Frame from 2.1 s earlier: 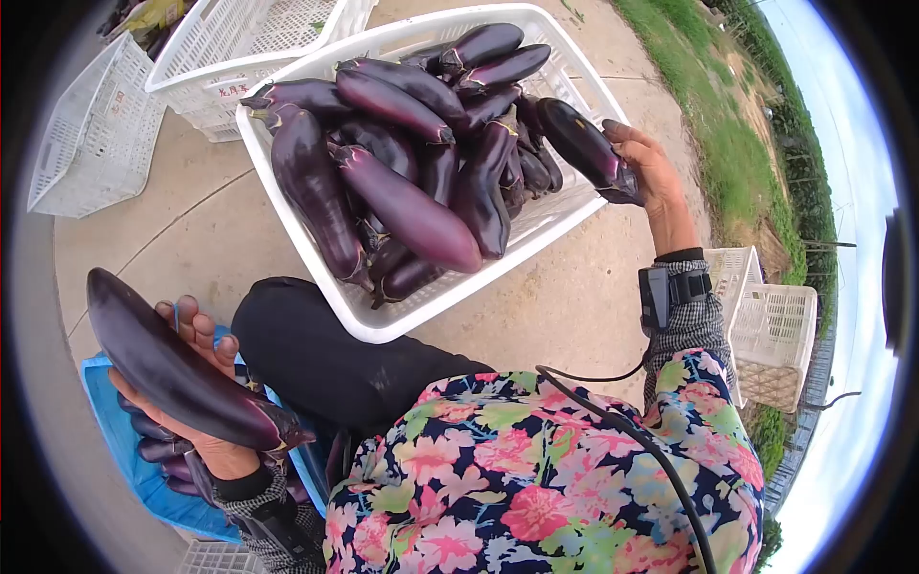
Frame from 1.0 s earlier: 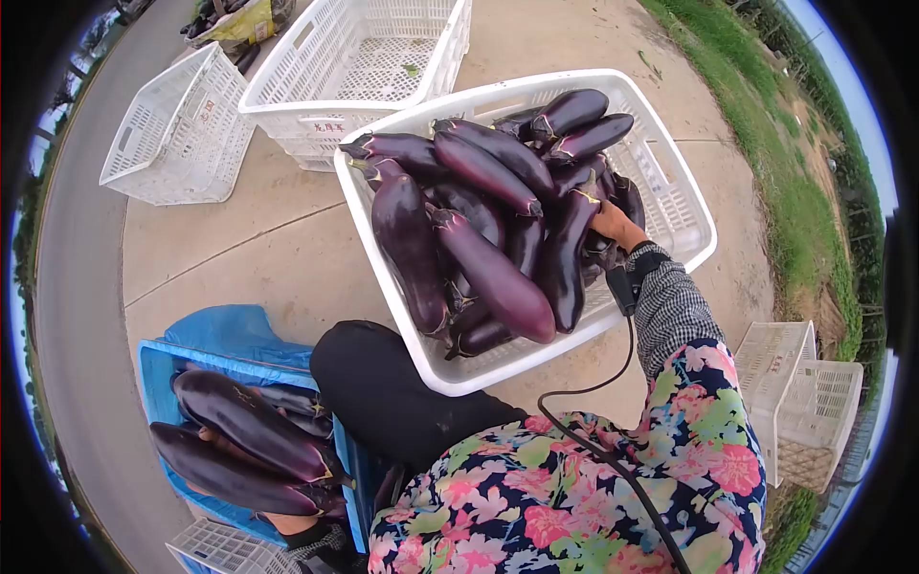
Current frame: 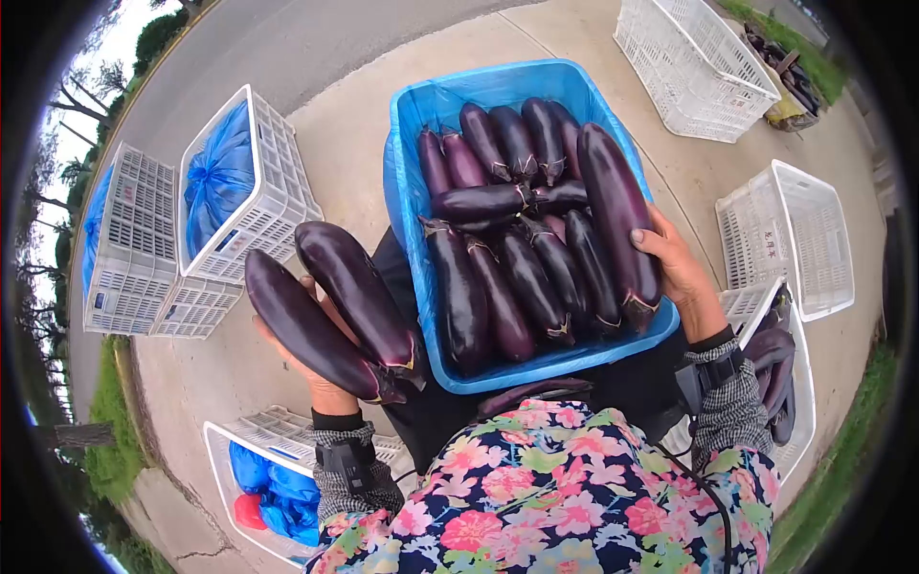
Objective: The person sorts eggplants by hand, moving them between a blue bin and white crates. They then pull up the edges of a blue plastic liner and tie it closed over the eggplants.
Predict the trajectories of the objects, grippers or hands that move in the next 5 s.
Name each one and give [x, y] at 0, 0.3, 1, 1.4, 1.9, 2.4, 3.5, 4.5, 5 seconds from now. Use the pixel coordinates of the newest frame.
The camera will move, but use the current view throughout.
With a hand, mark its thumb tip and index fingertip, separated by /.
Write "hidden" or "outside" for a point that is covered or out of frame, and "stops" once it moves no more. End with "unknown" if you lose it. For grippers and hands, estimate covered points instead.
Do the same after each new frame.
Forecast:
large dark purple eggplant: [309, 330] [284, 334] [406, 171] [413, 179] [410, 186] [492, 134] [515, 132] stops
glossy dark eggplant: [356, 294] [320, 290] [460, 139] [454, 138] [449, 125] [457, 142] [478, 136] stops
long purple eggplant: [620, 215] [451, 156] [443, 154] stops
plump dark eggplant: hidden hidden hidden hidden hidden hidden [777, 416] [775, 362] [720, 287]
left hand: [283, 301]/[292, 274] [255, 308]/[265, 290] [359, 130]/[409, 123] [364, 136]/[415, 132] [360, 138]/[412, 133] [473, 143]/[465, 119] [478, 167]/[467, 146] [799, 354]/[779, 333] [704, 220]/[701, 238]
right hand: [635, 236]/[621, 203] [440, 160]/[470, 135] [460, 136]/[463, 129] [450, 144]/[472, 120] [450, 141]/[464, 120] [494, 138]/[512, 123] [776, 419]/[777, 422] [786, 389]/[783, 367] [770, 389]/[784, 376]

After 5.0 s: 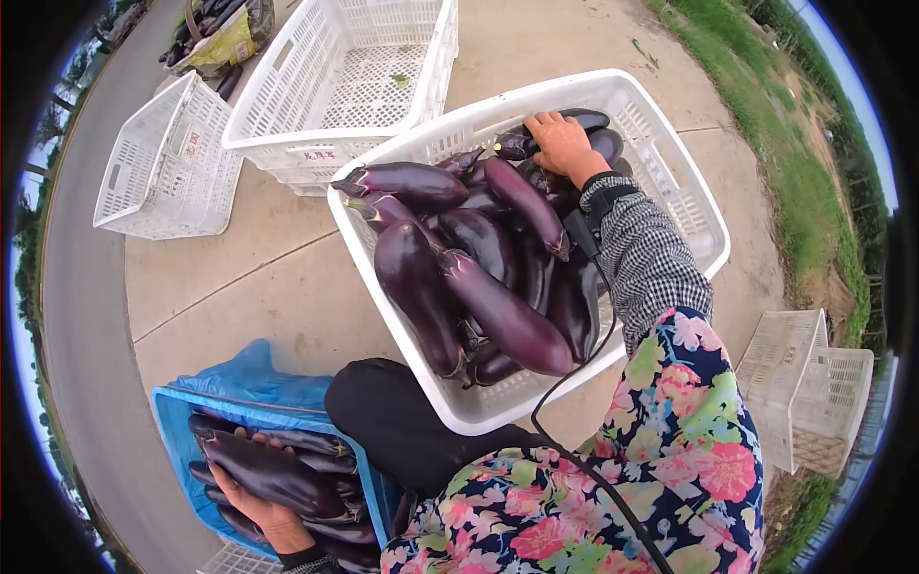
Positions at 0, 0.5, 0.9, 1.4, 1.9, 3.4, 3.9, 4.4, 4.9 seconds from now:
plump dark eggplant: [273, 474] [266, 510] outside outside outside [194, 475] [199, 462] stops
long thick purple eggplant: [553, 129] [585, 87] [279, 426] [306, 473] [284, 498] [196, 414] stops
slender purple eggplant: [526, 204] [526, 204] [526, 204] [526, 204] [526, 204] [526, 204] [526, 204] [526, 204] [592, 162]
left hand: [214, 467]/[240, 435] [219, 514]/[232, 480] outside outside outside [198, 470]/[182, 461] [214, 483]/[192, 475] [222, 487]/[205, 477] [238, 483]/[221, 471]
right hand: [544, 160]/[531, 126] [654, 36]/[609, 32] [212, 411]/[224, 408] [286, 492]/[263, 443] [281, 533]/[268, 477] [191, 490]/[191, 452] [204, 470]/[184, 442] [242, 502]/[218, 444] [592, 204]/[620, 155]

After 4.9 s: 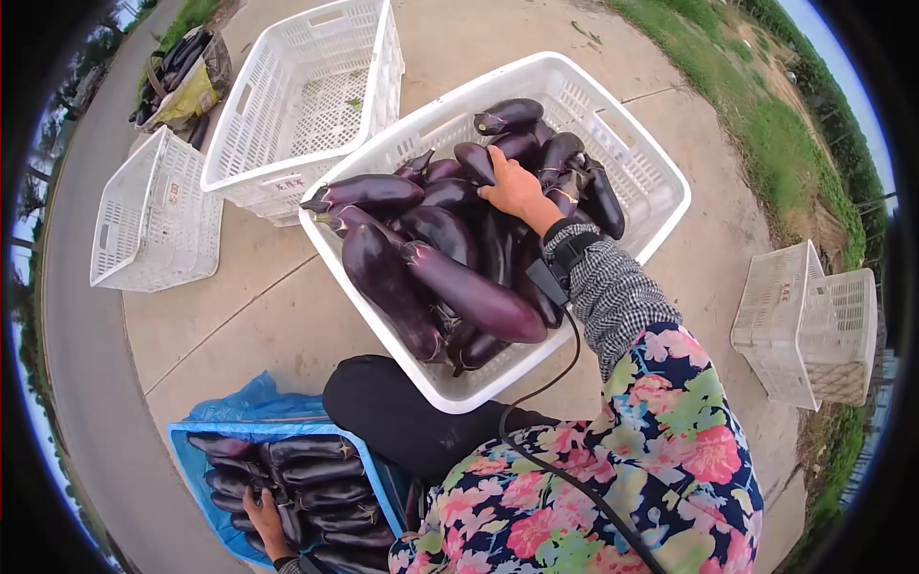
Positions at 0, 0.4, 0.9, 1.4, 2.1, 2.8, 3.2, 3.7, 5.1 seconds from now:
long dark eggplant: [603, 198] [603, 198] [567, 146] [479, 155] [201, 464] [206, 468] stops
slender purple eggplant: [481, 166] [609, 151] [603, 168] [597, 185] stops
stout purple eggplant: hidden hidden hidden hidden hidden hidden hidden [467, 183] [281, 410]
left hand: [262, 496]/[247, 491] [272, 506]/[254, 500] [285, 538]/[269, 533] [288, 532]/[271, 526] [226, 493]/[210, 490] [236, 502]/[218, 496] [239, 496]/[216, 492] [272, 516]/[254, 512] [238, 415]/[270, 368]
right hand: [483, 197]/[498, 153] [604, 161]/[622, 135] [564, 136]/[572, 131] [516, 147]/[462, 166] [205, 481]/[186, 454] [217, 479]/[197, 456] [214, 470]/[187, 456] [550, 129]/[556, 119] [432, 133]/[456, 112]

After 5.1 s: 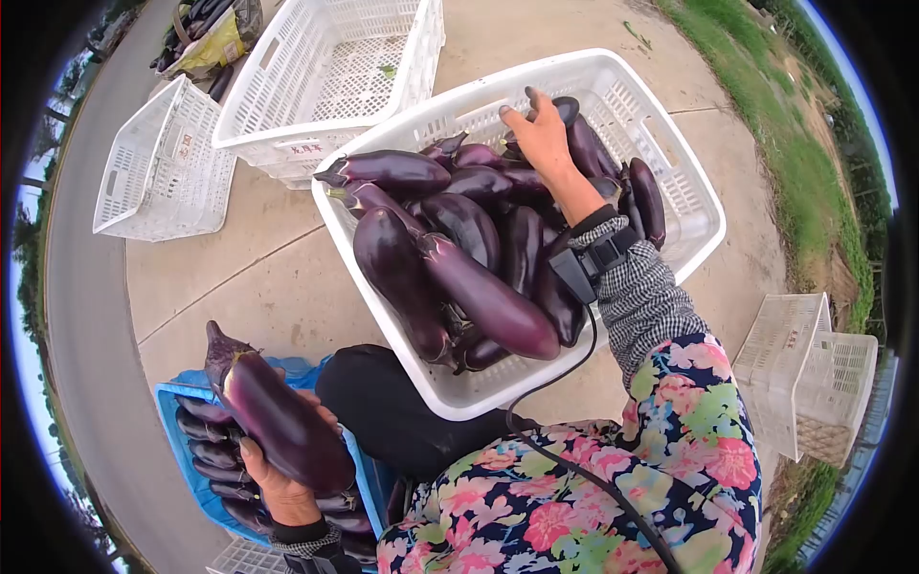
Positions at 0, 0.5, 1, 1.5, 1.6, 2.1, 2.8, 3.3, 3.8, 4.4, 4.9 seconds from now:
stout purple eggplant: [283, 419] [263, 559] [251, 493] [282, 465] [282, 463] [283, 462] [289, 462] [282, 458] [273, 464] [230, 482] [455, 218]
tapered dark eggplant: hidden [556, 119] [265, 187] [223, 456] [225, 457] [234, 467] [240, 465] [243, 457] [236, 445] stops
left hand: [238, 442]/[273, 375] [251, 568]/[252, 553] [267, 524]/[237, 518] [279, 506]/[246, 500] [279, 507]/[246, 501] [276, 508]/[245, 506] [278, 505]/[249, 502] [273, 499]/[244, 498] [264, 500]/[236, 498] [246, 497]/[221, 501] [252, 455]/[243, 392]
right hand: [504, 114]/[535, 94] [558, 127]/[555, 115] [263, 234]/[258, 190] [232, 474]/[203, 455] [234, 473]/[205, 456] [233, 481]/[228, 460] [242, 462]/[219, 480] [244, 455]/[226, 470] [273, 427]/[239, 412] [352, 407]/[326, 371] [512, 264]/[467, 207]

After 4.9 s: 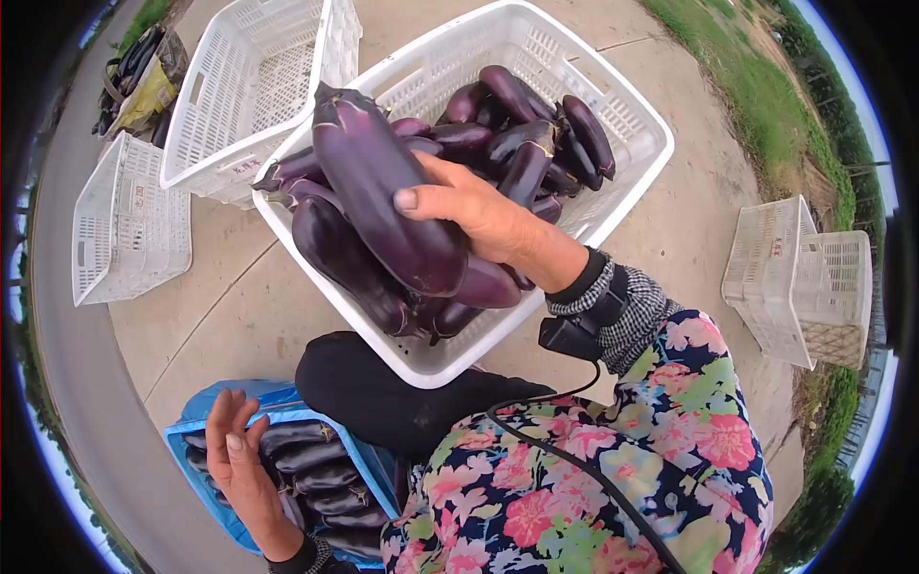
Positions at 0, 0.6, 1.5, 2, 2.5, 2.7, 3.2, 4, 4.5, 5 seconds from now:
stout purple eggplant: [388, 194] [486, 87] [486, 87] hidden hidden hidden hidden hidden hidden hidden
slim dark purple eggplant: hidden hidden hidden [239, 367] [291, 515] [290, 516] [282, 506] stops
left hand: [231, 444]/[222, 394] [234, 444]/[240, 437] [311, 553]/[314, 553] [341, 554]/[329, 556] [348, 556]/[332, 559] [346, 555]/[331, 557] outside [382, 567]/[383, 556] [389, 565]/[385, 549] [387, 564]/[385, 545]
right hand: [400, 202]/[371, 172] [579, 128]/[589, 123] [569, 118]/[568, 127] [259, 412]/[230, 364] [295, 508]/[278, 525] [296, 510]/[278, 525] [256, 374]/[242, 346] [256, 404]/[259, 387] [363, 573]/outside [378, 549]/[378, 568]

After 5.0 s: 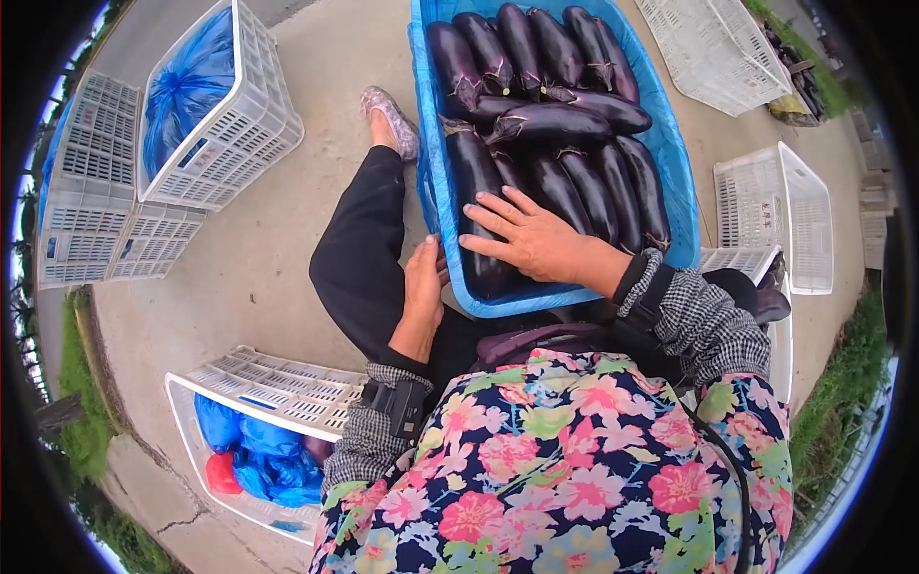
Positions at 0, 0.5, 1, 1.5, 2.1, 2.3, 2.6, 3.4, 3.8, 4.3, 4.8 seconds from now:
big blackish eggplant: [480, 212] [525, 82] [482, 191] [481, 195] [471, 183] [477, 185] [486, 189] stops
blue bin with plastic liner: [553, 146] [553, 146] [553, 146] [553, 146] [553, 146] [553, 146] [553, 146] [555, 155] [569, 146] [574, 134] [689, 149]
left hand: [429, 240]/[444, 239] [423, 237]/[437, 235] [425, 241]/[439, 239] [425, 237]/[438, 237] [415, 230]/[428, 230] [409, 216]/[424, 219] [385, 228]/[403, 229] [424, 212]/[440, 211] [427, 235]/[443, 232] [372, 142]/[385, 138] [558, 231]/[523, 182]
right hand: [512, 254]/[470, 242] [549, 50]/[544, 41] [469, 144]/[508, 125] [466, 172]/[502, 138] [449, 167]/[479, 127] [464, 159]/[484, 116] [456, 168]/[459, 131] [763, 197]/[757, 192] [708, 208]/[691, 204] [689, 227]/[680, 226] [731, 94]/[715, 99]

